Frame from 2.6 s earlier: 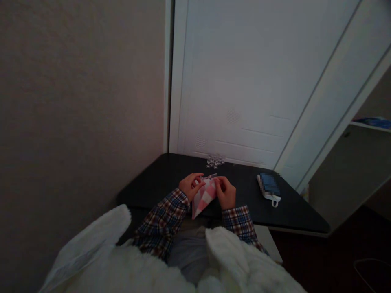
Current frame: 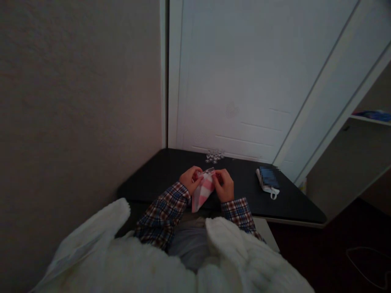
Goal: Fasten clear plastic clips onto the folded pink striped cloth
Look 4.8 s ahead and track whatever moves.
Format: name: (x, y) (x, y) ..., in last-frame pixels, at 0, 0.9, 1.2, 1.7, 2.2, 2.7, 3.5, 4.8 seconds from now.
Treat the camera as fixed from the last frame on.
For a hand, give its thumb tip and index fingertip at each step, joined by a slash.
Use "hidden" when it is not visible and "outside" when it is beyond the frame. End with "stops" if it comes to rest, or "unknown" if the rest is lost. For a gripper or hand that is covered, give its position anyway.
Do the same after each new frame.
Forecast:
pink striped cloth: (203, 189) (207, 185) (213, 184) (215, 182) (209, 189) stops
left hand: (203, 178)/(203, 173) (208, 170)/(211, 162) (215, 170)/(216, 164) (213, 177)/(214, 173) (208, 176)/(209, 175) (210, 181)/(208, 175) (209, 179)/(209, 176) (208, 179)/(208, 171)
right hand: (215, 175)/(212, 174) (220, 174)/(218, 172) (227, 173)/(226, 171) (225, 174)/(223, 173) (219, 176)/(218, 173) stops

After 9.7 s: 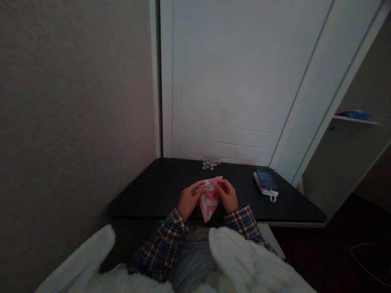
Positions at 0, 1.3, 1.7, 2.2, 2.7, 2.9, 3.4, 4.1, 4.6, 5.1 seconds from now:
right hand: (216, 186)/(215, 185) (216, 187)/(216, 187) (214, 188)/(215, 187) (215, 188)/(217, 187) (214, 188)/(212, 188) (214, 188)/(212, 188) (215, 188)/(214, 186) (213, 188)/(210, 190) (215, 189)/(213, 189) (213, 190)/(209, 190)

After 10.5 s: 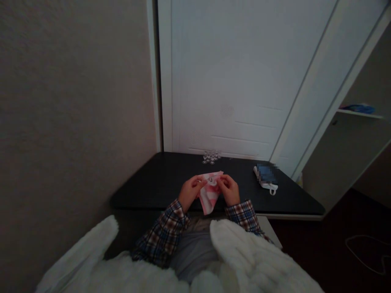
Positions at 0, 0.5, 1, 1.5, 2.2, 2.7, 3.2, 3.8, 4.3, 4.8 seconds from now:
left hand: (206, 181)/(206, 184) (208, 183)/(207, 176) (203, 180)/(205, 186) (207, 184)/(206, 180) (209, 185)/(209, 184) (210, 187)/(210, 181) (207, 182)/(208, 175) (208, 183)/(210, 182) (206, 181)/(208, 173) (205, 181)/(209, 182)

